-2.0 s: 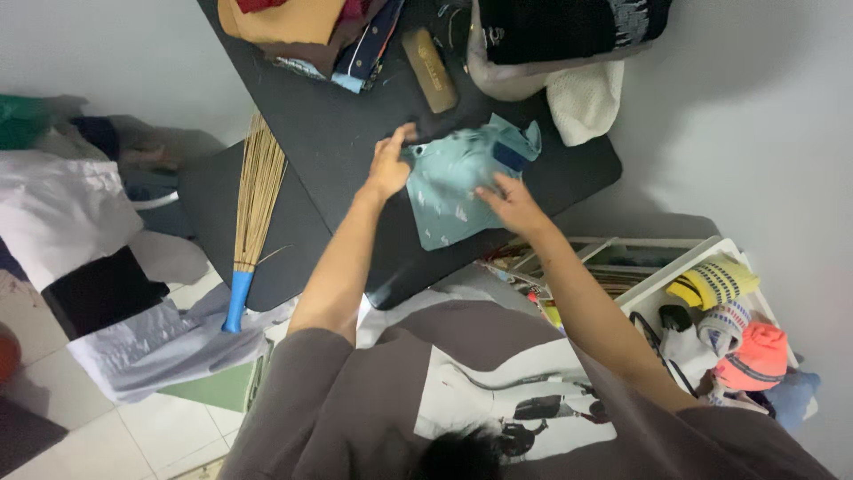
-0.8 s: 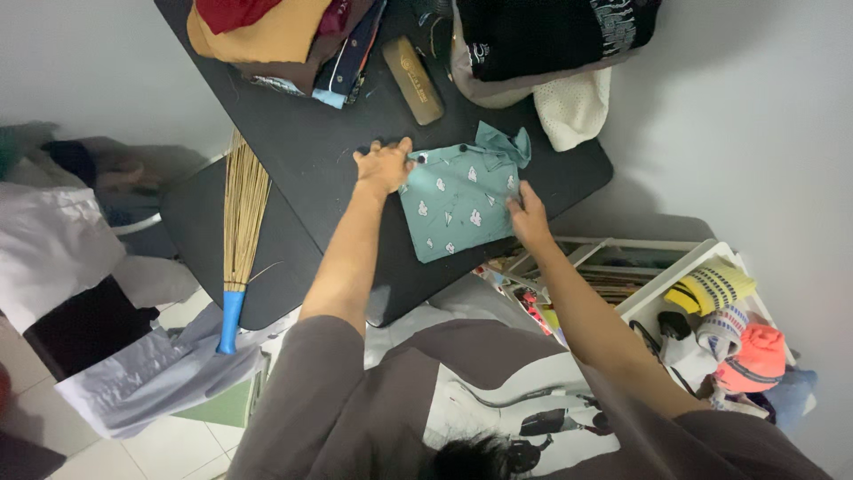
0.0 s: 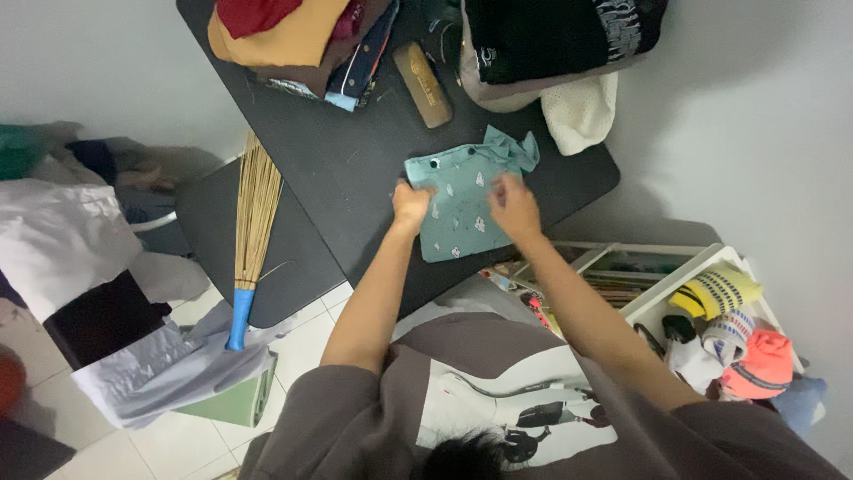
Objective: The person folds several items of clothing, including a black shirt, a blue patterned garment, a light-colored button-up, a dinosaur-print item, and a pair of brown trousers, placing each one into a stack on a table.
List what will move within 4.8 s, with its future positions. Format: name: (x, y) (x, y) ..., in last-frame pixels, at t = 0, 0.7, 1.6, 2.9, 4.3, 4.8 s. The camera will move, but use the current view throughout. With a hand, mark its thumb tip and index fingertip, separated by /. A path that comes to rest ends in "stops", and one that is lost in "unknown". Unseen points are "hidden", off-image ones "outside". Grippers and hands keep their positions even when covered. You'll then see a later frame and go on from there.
teal patterned shirt with navy collar: (467, 197) (512, 225) (465, 244) outside outside outside
left hand: (433, 189)/(411, 181) (507, 265)/(517, 231) (429, 260)/(434, 226) outside (281, 186)/(283, 178) (290, 186)/(290, 174)
right hand: (496, 192)/(504, 178) (523, 213)/(499, 210) (541, 216)/(518, 195) outside outside outside

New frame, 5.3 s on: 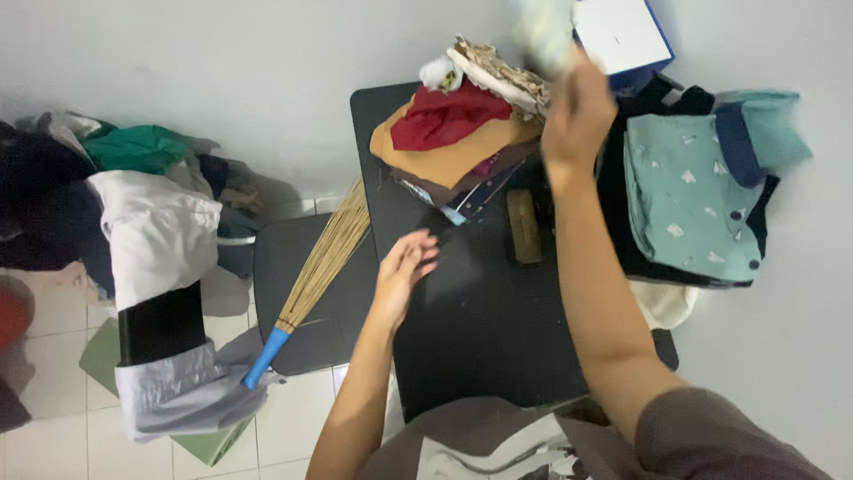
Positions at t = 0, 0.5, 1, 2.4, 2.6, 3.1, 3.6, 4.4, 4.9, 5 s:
yellow and blue checked shirt: (544, 33) (450, 296) (478, 333) (469, 334) (467, 342) (466, 335) (463, 329) (663, 188) (674, 201) (668, 200)
left hand: (412, 246)/(423, 231) (429, 314)/(450, 292) (452, 336)/(445, 305) (450, 360)/(447, 313) (449, 362)/(445, 317) (438, 367)/(413, 331) (447, 366)/(440, 327) (654, 224)/(665, 193) (674, 247)/(679, 210) (665, 245)/(669, 210)
right hand: (565, 80)/(566, 55) (509, 362)/(498, 343) (501, 354)/(522, 323) (508, 306)/(502, 292) (482, 332)/(473, 310) (506, 348)/(518, 336) (504, 357)/(502, 330) (731, 226)/(759, 199) (737, 236)/(772, 213) (727, 236)/(759, 218)

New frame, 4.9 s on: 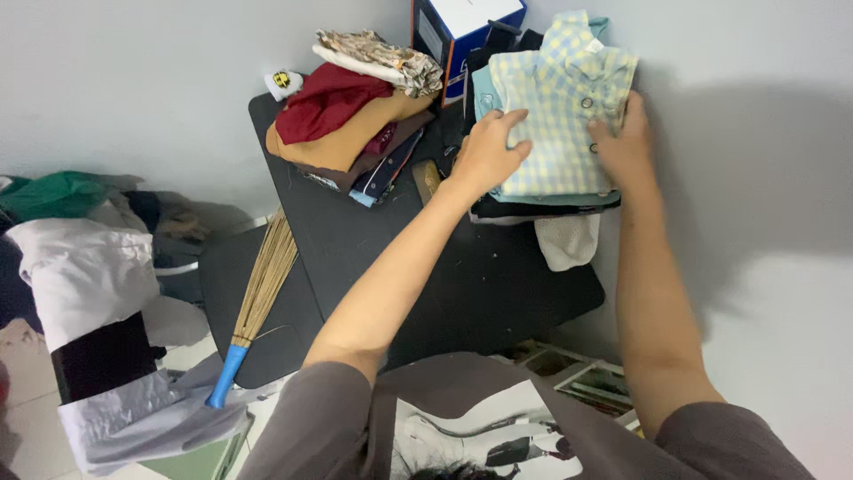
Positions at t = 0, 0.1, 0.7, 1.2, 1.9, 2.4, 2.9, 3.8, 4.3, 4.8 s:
yellow and blue checked shirt: (560, 117) (554, 118) (556, 106) (579, 124) stops
animal-print garment: (382, 55) (382, 55) (382, 55) (346, 33) (355, 38) (274, 94) (340, 293) (437, 325) (555, 157) (547, 143)
left hand: (530, 146)/(526, 111) (523, 147)/(520, 114) (523, 175)/(523, 131) (356, 184)/(344, 159) (352, 235)/(352, 218) (336, 157)/(349, 139) (330, 275)/(351, 253) (387, 330)/(371, 278) (486, 146)/(504, 114) (499, 141)/(494, 95)
right hand: (592, 124)/(616, 94) (584, 127)/(607, 102) (542, 135)/(544, 110) (401, 53)/(401, 42) (389, 42)/(396, 40) (334, 73)/(340, 65) (410, 313)/(407, 293) (473, 318)/(472, 279) (606, 140)/(622, 102) (600, 139)/(632, 89)

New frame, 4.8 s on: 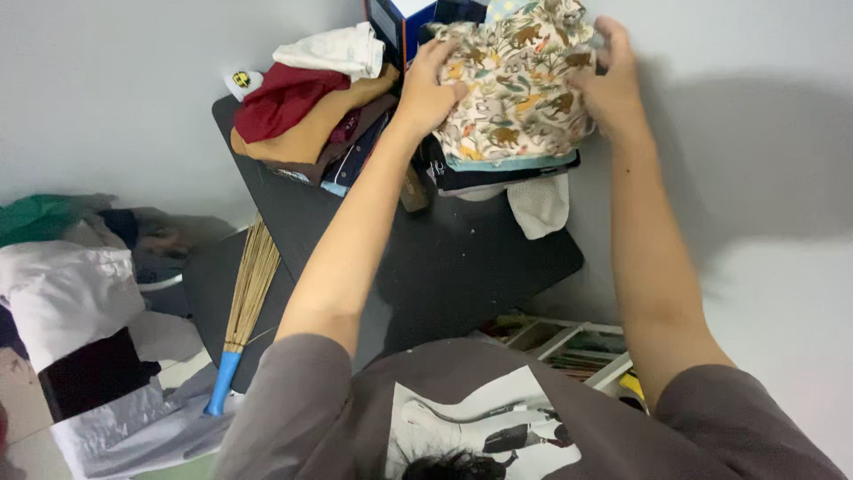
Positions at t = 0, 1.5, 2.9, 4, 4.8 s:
animal-print garment: (513, 87) (566, 102) stops
white shirt with pale blue print: (333, 49) (346, 47) (330, 211) (402, 275) (394, 246)
left hand: (465, 91)/(456, 42) (302, 124)/(289, 102) (283, 202)/(298, 176) (340, 306)/(322, 277) (373, 353)/(373, 337)
right hand: (568, 78)/(596, 20) (367, 71)/(366, 48) (358, 277)/(336, 257) (420, 283)/(420, 271) (436, 247)/(434, 238)

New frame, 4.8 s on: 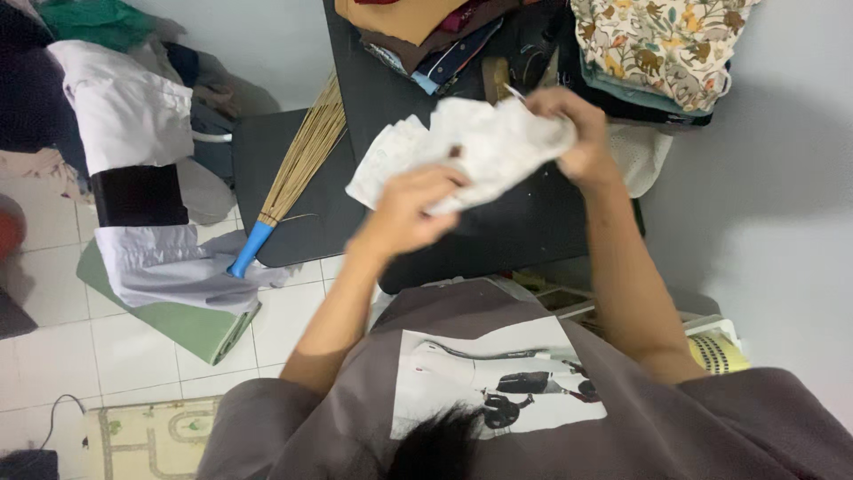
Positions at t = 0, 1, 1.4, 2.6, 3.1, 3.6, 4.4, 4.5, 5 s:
white shirt with pale blue print: (460, 153) (471, 187) (471, 188) (465, 202) (466, 204) (478, 177) (439, 220) (440, 219) (444, 209)
left hand: (449, 214)/(454, 197) (380, 212)/(365, 198) (375, 221)/(373, 211) (382, 242)/(380, 245) (389, 254)/(386, 255) (347, 182)/(345, 190) (345, 248)/(345, 255) (345, 247)/(344, 254) (349, 230)/(347, 237)
right hand: (533, 136)/(538, 122) (585, 190)/(592, 174) (545, 212)/(542, 187) (548, 238)/(549, 225) (547, 239)/(547, 226) (598, 190)/(599, 186) (493, 231)/(490, 213) (492, 258)/(486, 224) (500, 233)/(496, 222)

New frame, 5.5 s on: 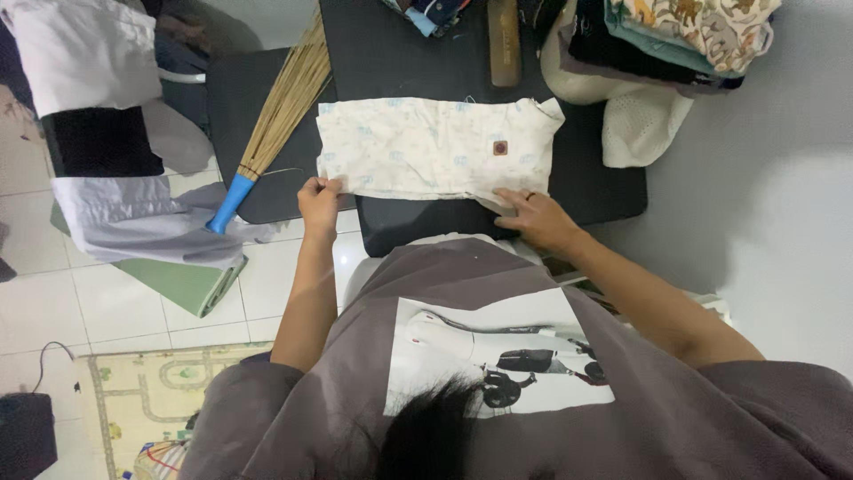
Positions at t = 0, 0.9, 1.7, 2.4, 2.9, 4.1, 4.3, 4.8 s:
white shirt with pale blue print: (437, 148) (442, 158) (435, 154) (455, 103) (475, 113) (493, 202) (490, 173) (445, 169)
left hand: (337, 183)/(335, 189) (341, 174)/(340, 179) (332, 174)/(332, 177) (263, 79)/(260, 90) (288, 112)/(287, 89) (322, 170)/(330, 160) (326, 134)/(331, 119) (350, 210)/(352, 202)
right hand: (517, 219)/(495, 216) (522, 224)/(522, 204) (503, 204)/(505, 197) (608, 121)/(607, 104) (651, 94)/(642, 84) (652, 174)/(651, 155) (655, 134)/(651, 111) (536, 231)/(514, 215)

